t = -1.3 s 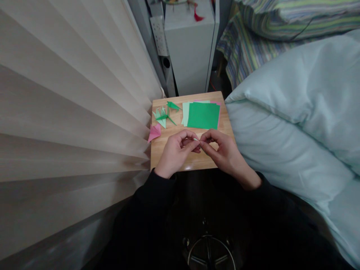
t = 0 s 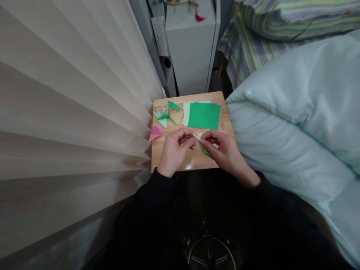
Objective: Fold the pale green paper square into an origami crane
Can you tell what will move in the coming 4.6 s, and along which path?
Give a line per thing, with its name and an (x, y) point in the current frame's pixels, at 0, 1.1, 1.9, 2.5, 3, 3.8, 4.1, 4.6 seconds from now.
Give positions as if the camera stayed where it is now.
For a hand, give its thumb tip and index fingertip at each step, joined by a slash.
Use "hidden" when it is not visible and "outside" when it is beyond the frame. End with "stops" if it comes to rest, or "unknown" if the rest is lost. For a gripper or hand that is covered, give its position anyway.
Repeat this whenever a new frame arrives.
pale green folded paper: (203, 148) (198, 141) (196, 143) (201, 145) (203, 150) (199, 157) (200, 155) (201, 158)
left hand: (202, 138)/(197, 138) (199, 135)/(194, 141) (197, 138)/(192, 141) (180, 125)/(175, 130) (202, 137)/(198, 138) (202, 139)/(198, 140) (201, 138)/(198, 139) (200, 137)/(197, 139)
right hand: (199, 140)/(201, 144) (197, 141)/(199, 147) (194, 146)/(197, 154) (197, 144)/(199, 151) (200, 138)/(201, 143) (196, 141)/(200, 146) (196, 144)/(198, 147) (195, 146)/(198, 149)

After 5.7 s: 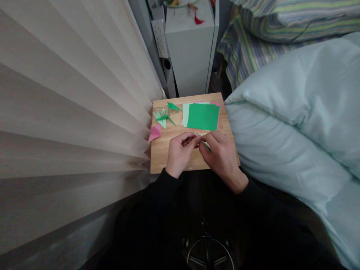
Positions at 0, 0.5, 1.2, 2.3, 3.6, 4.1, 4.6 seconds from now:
pale green folded paper: (205, 146) (202, 152) (201, 155) (200, 156) (198, 157) (198, 159) (198, 152)
left hand: (203, 137)/(200, 139) (199, 137)/(199, 137) (199, 138)/(197, 139) (197, 138)/(194, 138) (203, 143)/(198, 144) (199, 140)/(196, 142) (200, 138)/(193, 142)
right hand: (201, 141)/(200, 145) (196, 141)/(199, 145) (195, 143)/(195, 150) (194, 145)/(195, 151) (194, 146)/(197, 148) (192, 152)/(197, 156) (194, 146)/(195, 149)

